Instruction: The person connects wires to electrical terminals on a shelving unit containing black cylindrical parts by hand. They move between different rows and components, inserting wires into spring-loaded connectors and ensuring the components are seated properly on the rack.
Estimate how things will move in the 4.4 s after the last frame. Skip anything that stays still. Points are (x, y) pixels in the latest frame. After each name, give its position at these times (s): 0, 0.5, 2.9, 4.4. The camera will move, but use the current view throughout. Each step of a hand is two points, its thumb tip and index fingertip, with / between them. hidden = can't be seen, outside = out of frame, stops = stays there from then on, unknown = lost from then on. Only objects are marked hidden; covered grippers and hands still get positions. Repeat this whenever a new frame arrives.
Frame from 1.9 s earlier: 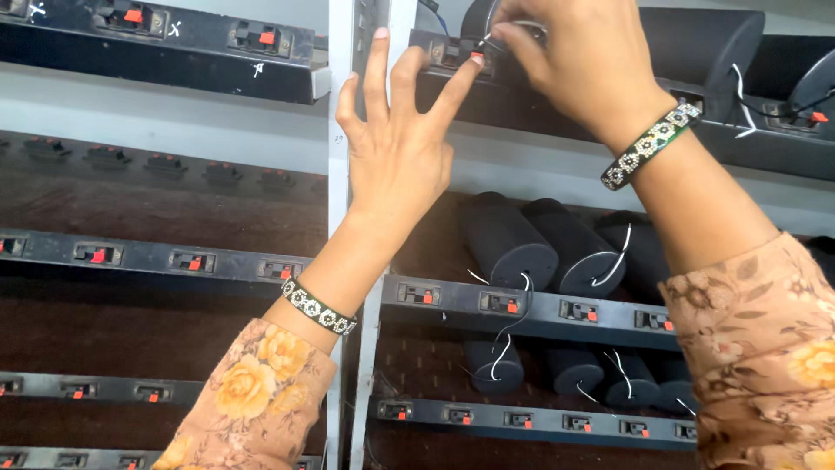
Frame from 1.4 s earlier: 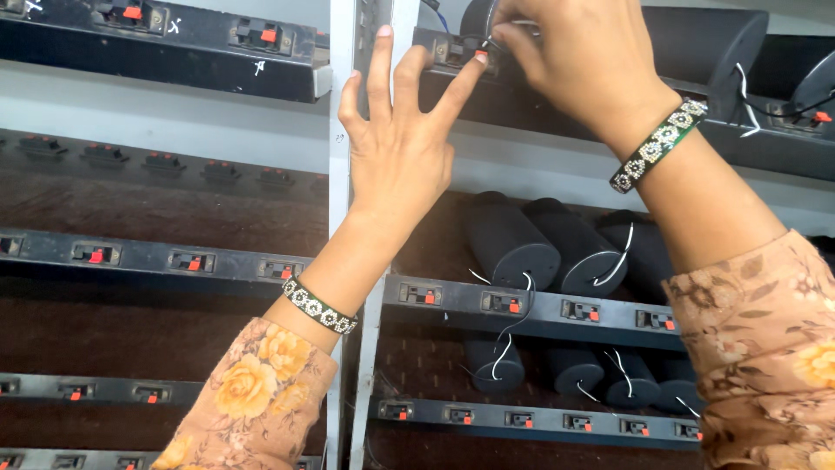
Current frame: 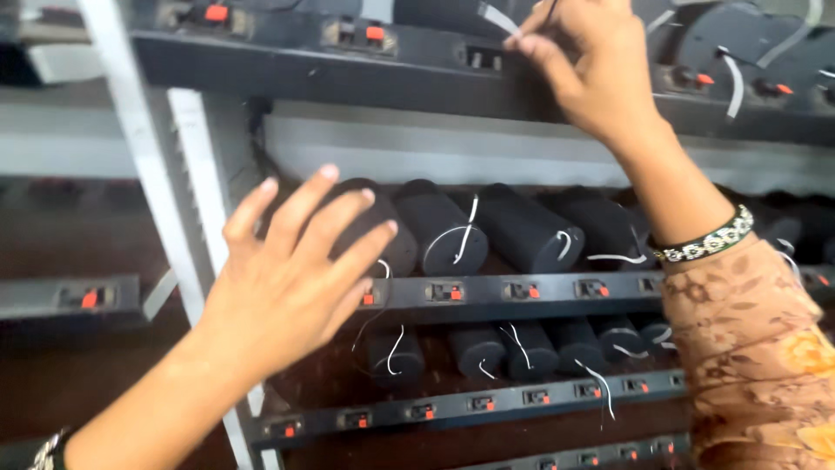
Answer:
white wire: (500, 20) outside (420, 17) (406, 25)
left hand: (367, 283)/(387, 231) (361, 169)/(349, 72) (372, 121)/(369, 37) (359, 123)/(360, 42)
right hand: (535, 49)/(528, 43) outside outside (421, 24)/(440, 13)

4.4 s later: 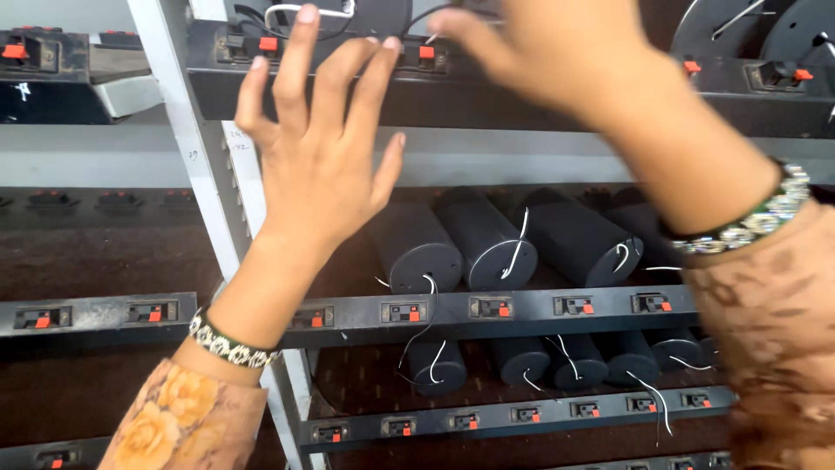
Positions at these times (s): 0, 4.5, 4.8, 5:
white wire: (738, 17) hidden hidden (525, 6)
left hand: (386, 142)/(385, 61) (482, 111)/(502, 49) (474, 101)/(496, 41) (467, 94)/(506, 46)

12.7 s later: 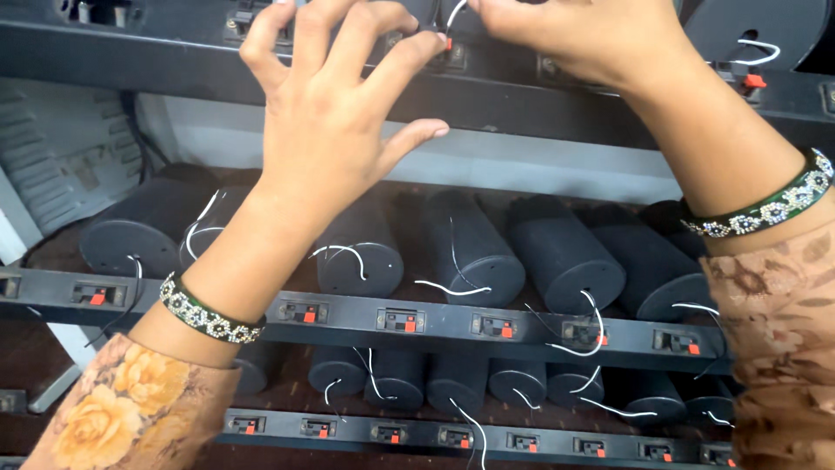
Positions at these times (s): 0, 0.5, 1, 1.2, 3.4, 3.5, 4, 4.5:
white wire: (457, 12) (464, 18) (462, 20) (462, 19) hidden hidden (505, 34) (505, 34)
black wire: hidden (565, 2) (552, 10) (556, 11) (443, 25) (444, 23) (443, 29) (441, 34)
left hand: (425, 142)/(423, 60) (430, 143)/(427, 65) (430, 141)/(429, 64) (431, 140)/(430, 68) (413, 154)/(428, 62) (413, 154)/(428, 64) (421, 142)/(433, 62) (419, 145)/(432, 61)
right hand: (492, 13)/(502, 3) (485, 21)/(490, 11) (482, 24)/(490, 11) (475, 21)/(486, 11) (470, 23)/(484, 4) (468, 22)/(481, 5) (469, 26)/(478, 15) (468, 37)/(478, 33)

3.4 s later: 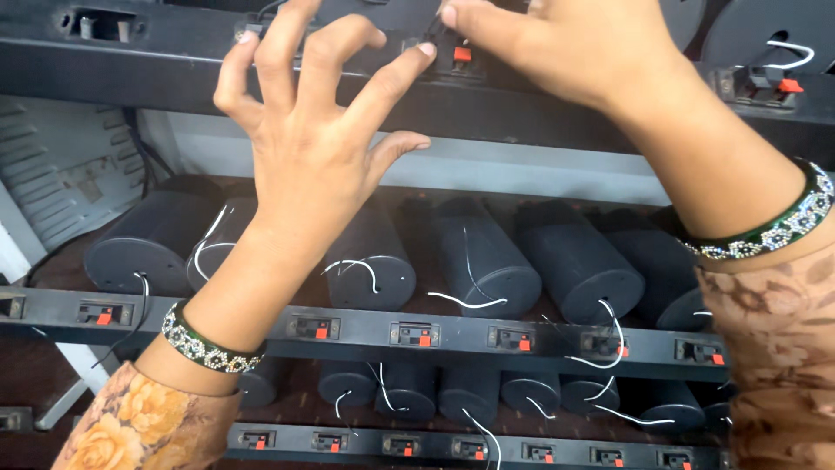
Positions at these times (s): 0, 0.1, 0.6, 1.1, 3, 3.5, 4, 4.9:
white wire: hidden hidden outside outside hidden hidden (499, 16) outside
black wire: (434, 26) (436, 24) (435, 25) (437, 31) hidden hidden hidden outside
right hand: (461, 24)/(477, 4) (459, 23)/(474, 5) (459, 28)/(468, 17) (459, 40)/(469, 35) unknown

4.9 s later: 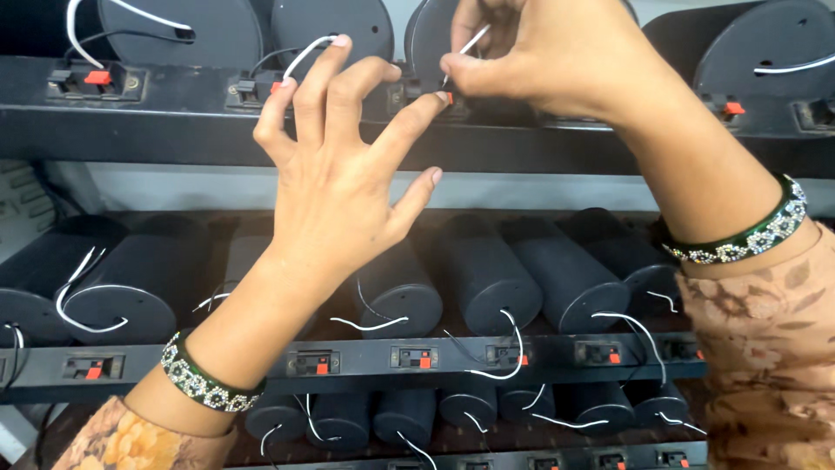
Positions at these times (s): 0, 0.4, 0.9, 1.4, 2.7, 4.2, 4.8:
black wire: hidden hidden hidden hidden (433, 74) (441, 75) (494, 65)
left hand: (430, 175)/(437, 110) (429, 176)/(435, 109) (427, 178)/(433, 107) (421, 187)/(423, 93) (411, 180)/(427, 102) (420, 146)/(410, 83) (501, 60)/(488, 53)
right hand: (449, 67)/(467, 56) (449, 67)/(464, 62) (444, 73)/(456, 62) (461, 21)/(492, 31) (446, 81)/(456, 60) unknown

